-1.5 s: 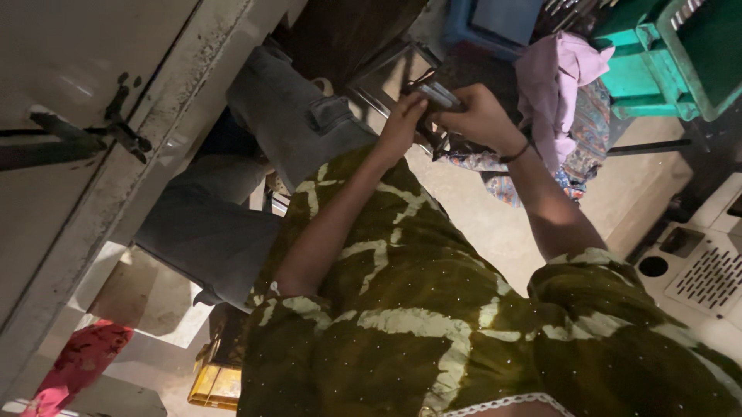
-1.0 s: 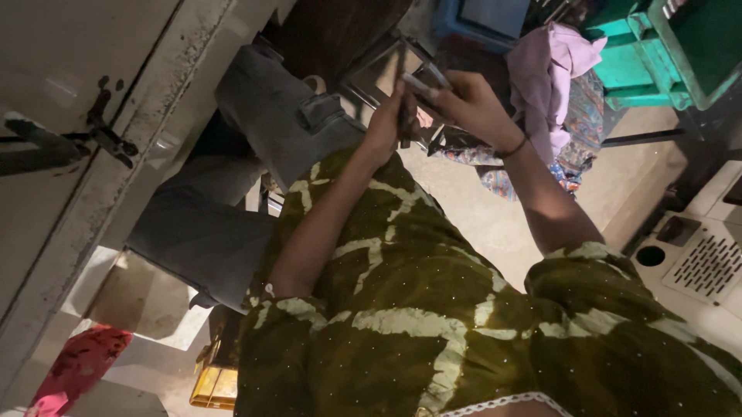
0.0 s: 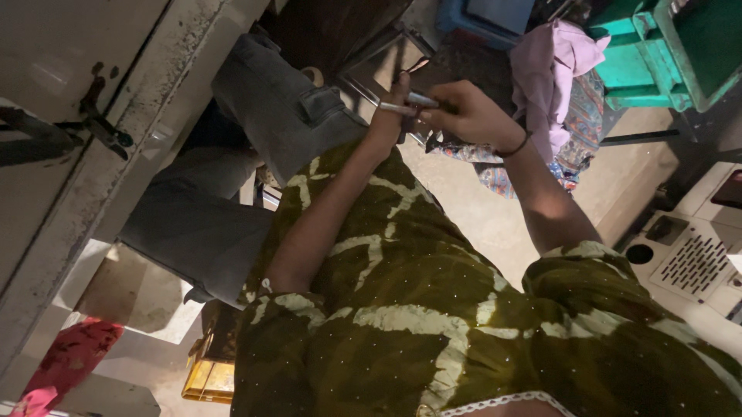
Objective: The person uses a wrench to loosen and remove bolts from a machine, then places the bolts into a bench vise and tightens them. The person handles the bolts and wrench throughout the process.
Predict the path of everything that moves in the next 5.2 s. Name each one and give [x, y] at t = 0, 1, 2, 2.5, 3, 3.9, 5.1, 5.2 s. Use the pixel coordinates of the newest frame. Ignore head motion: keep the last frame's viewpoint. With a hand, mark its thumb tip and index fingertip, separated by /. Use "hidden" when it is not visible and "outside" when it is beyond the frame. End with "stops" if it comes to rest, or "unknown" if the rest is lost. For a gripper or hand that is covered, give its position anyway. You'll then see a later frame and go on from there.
bunch of short steel rods: [415, 107] [427, 101] [405, 104] [403, 112] [405, 114] [407, 122] [418, 96] [426, 95]
left hand: [401, 76]/[416, 102] [400, 70]/[412, 102] [377, 65]/[394, 77] [389, 70]/[404, 101] [392, 70]/[408, 103] [400, 69]/[411, 107] [382, 67]/[406, 98] [376, 70]/[408, 91]
right hand: [423, 119]/[426, 118] [416, 123]/[422, 114] [420, 116]/[411, 91] [417, 120]/[414, 108] [418, 121]/[414, 110] [406, 139]/[424, 134] [421, 105]/[415, 89] [424, 101]/[423, 86]

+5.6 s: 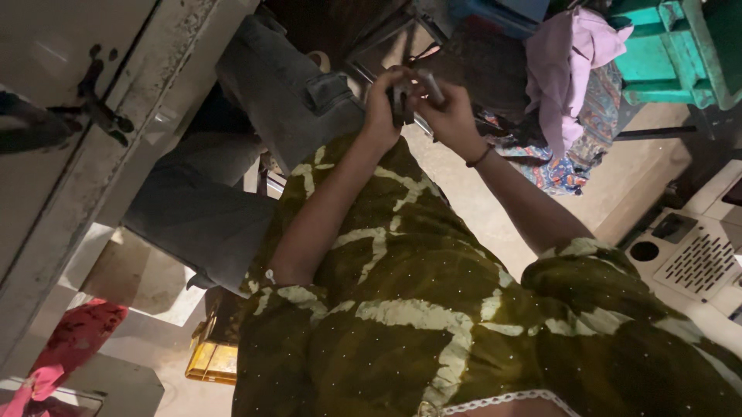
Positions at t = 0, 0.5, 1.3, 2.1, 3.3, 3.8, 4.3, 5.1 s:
bunch of short steel rods: [424, 93] [432, 96] outside outside hidden hidden hidden hidden
left hand: [395, 74]/[405, 71] [410, 84]/[410, 54] [348, 69]/[396, 65] [352, 77]/[388, 91] [323, 85]/[355, 104] [322, 84]/[351, 97] [331, 76]/[361, 92] [334, 76]/[377, 76]
right hand: [414, 101]/[413, 95] [417, 91]/[431, 111] outside outside unknown

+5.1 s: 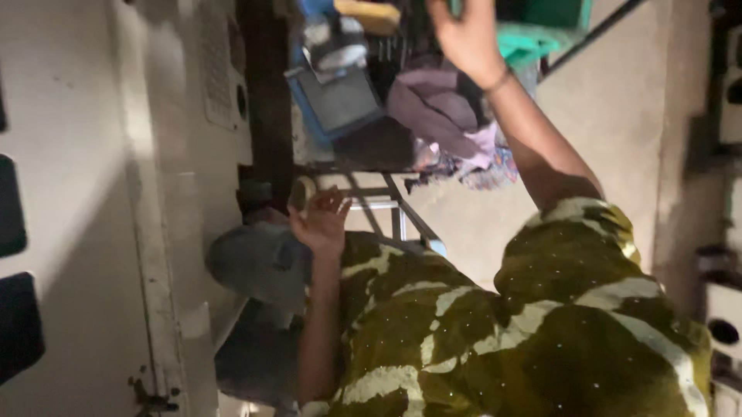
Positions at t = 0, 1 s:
light pink cloth: [441, 116] [358, 181]
left hand: [289, 208]/[318, 190] [240, 254]/[258, 193]
right hand: [443, 18]/[445, 21] [344, 143]/[345, 126]

